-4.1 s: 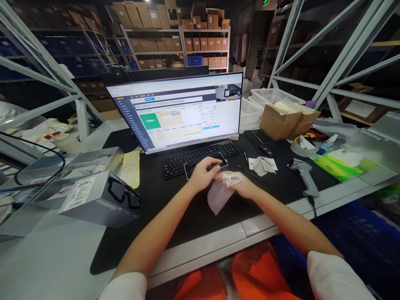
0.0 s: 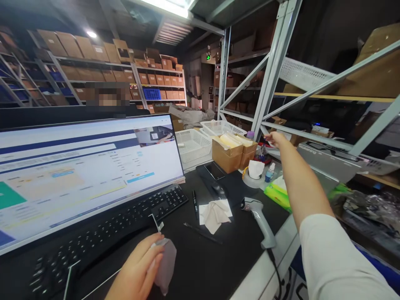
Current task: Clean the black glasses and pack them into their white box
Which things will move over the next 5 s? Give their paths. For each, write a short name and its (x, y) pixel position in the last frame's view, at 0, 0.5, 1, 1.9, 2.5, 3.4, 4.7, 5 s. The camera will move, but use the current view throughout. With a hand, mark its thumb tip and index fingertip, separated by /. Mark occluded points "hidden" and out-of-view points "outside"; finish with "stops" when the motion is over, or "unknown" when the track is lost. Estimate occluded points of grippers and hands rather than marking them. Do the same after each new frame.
glasses in frosted white plastic sleeve: (165, 263) (156, 277) outside outside outside outside outside (70, 296)
grey cloth pouch with blue drawstring: hidden (253, 149) (110, 297) outside outside outside outside outside
left hand: (157, 259)/(166, 249) (146, 251)/(137, 263) (54, 295)/(53, 282) outside outside unknown

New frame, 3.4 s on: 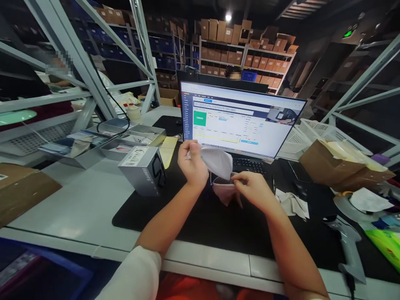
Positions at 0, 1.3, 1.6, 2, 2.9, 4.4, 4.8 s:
glasses in frosted white plastic sleeve: (216, 162) (238, 173) (245, 172) (241, 177) (271, 168) (255, 158) (257, 152)
grey cloth pouch with blue drawstring: (225, 193) (236, 200) (235, 199) (231, 200) (249, 190) (227, 192) (227, 190)
left hand: (192, 142)/(195, 145) (238, 165)/(247, 159) (243, 169)/(254, 162) (238, 166)/(249, 158) (251, 178)/(242, 185) (239, 154)/(240, 162) (242, 170)/(243, 159)
right hand: (235, 182)/(229, 181) (229, 175)/(233, 159) (230, 172)/(229, 161) (245, 164)/(229, 161) (306, 161)/(273, 149) (254, 159)/(249, 162) (258, 158)/(257, 167)

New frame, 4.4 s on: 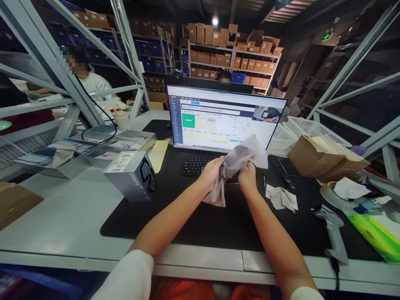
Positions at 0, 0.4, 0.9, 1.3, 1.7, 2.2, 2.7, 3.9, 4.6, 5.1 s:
glasses in frosted white plastic sleeve: (241, 156) (243, 150) (239, 148) (233, 155) (241, 169) (230, 176) (236, 174) (226, 177) (223, 170) (227, 176)
grey cloth pouch with blue drawstring: (217, 192) (218, 189) (226, 184) (215, 191) (222, 200) (216, 211) (216, 211) (210, 186) (215, 179) (216, 185)
left hand: (226, 154)/(228, 161) (230, 169)/(231, 158) (230, 169)/(228, 171) (228, 160)/(225, 165) (238, 174)/(235, 175) (223, 159)/(221, 165) (219, 188)/(215, 191) (212, 173)/(219, 159) (201, 166)/(215, 153) (207, 175)/(222, 161)
right hand: (241, 157)/(237, 160) (245, 156)/(244, 165) (241, 157)/(241, 166) (234, 168)/(231, 163) (243, 155)/(236, 158) (243, 155)/(236, 162) (249, 155)/(244, 161) (233, 169)/(224, 168) (232, 163)/(229, 177) (233, 166)/(232, 179)

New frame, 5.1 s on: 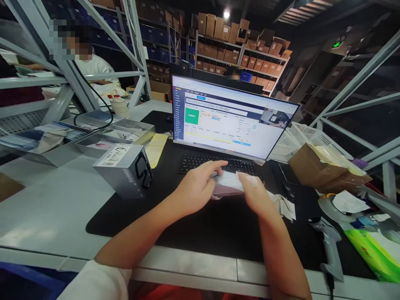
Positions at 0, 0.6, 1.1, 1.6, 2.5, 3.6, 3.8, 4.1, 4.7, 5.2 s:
glasses in frosted white plastic sleeve: (230, 182) (222, 179) (218, 186) (220, 182) (224, 177) hidden hidden hidden hidden hidden
grey cloth pouch with blue drawstring: (220, 193) (214, 189) (184, 164) (196, 181) (222, 188) (198, 210) (226, 190) (264, 169) (281, 159) (233, 186)
black glasses case: (233, 175) (233, 175) (233, 175) (233, 175) (233, 175) (233, 175) (233, 175) (226, 176) (226, 171) (212, 217)
left hand: (209, 179)/(227, 165) (209, 166)/(221, 161) (206, 174)/(223, 166) (221, 186)/(239, 176) (208, 177)/(214, 174) (220, 172)/(220, 168) (213, 164)/(213, 162) (219, 181)/(213, 181) (212, 171)/(198, 176) (199, 213)/(202, 219)
right hand: (238, 172)/(235, 185) (227, 171)/(216, 174) (223, 176)/(214, 187) (219, 181)/(220, 190) (241, 194)/(234, 179) (205, 200)/(207, 197) (240, 176)/(239, 172) (281, 164)/(279, 162) (304, 161)/(304, 162) (262, 182)/(262, 177)

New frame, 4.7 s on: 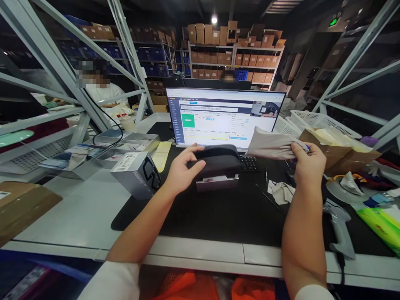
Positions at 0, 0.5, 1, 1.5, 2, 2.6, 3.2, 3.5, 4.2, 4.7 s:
grey cloth pouch with blue drawstring: (272, 145) (225, 173) (213, 206) (214, 206) (218, 208) (209, 208) (223, 208) hidden hidden hidden
black glasses case: (216, 161) (214, 206) (217, 223) (217, 218) (222, 216) (210, 216) (225, 213) (219, 209) (216, 208) (209, 211)
left hand: (204, 162)/(194, 169) (202, 203)/(206, 209) (207, 220)/(206, 195) (204, 213)/(209, 200) (215, 229)/(203, 223) (212, 218)/(208, 214) (217, 227)/(217, 217) (206, 226)/(214, 200) (196, 210)/(200, 208) (195, 204)/(187, 213)
right hand: (291, 143)/(295, 144) (247, 166)/(250, 162) (229, 208)/(229, 203) (228, 203)/(223, 201) (242, 215)/(236, 203) (215, 208)/(216, 215) (238, 223)/(233, 200) (229, 227)/(224, 193) (226, 219)/(221, 191) (219, 225)/(212, 196)

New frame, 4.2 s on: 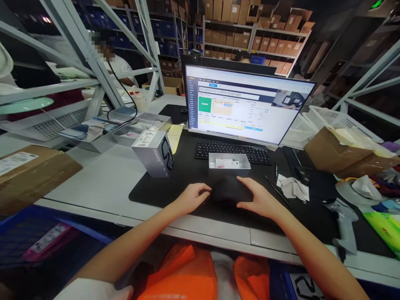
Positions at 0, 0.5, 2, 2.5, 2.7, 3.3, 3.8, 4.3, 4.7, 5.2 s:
black glasses case: (227, 193) (221, 195) (224, 182) (220, 183) (230, 164) (235, 149) (231, 156) (230, 157) (231, 159) (231, 160)
left hand: (208, 193)/(211, 191) (208, 187)/(199, 194) (212, 191)/(214, 181) (213, 195)/(216, 186) (231, 187)/(225, 173) (221, 149)/(221, 141) (215, 150)/(215, 150) (211, 152)/(215, 148) (216, 157)/(222, 154) (217, 159)/(224, 155)
right hand: (237, 203)/(234, 178) (229, 208)/(224, 181) (241, 177)/(237, 177) (235, 176)/(233, 186) (249, 164)/(229, 181) (254, 146)/(253, 143) (247, 154)/(243, 148) (250, 155)/(245, 143) (251, 151)/(248, 151) (247, 160)/(246, 160)

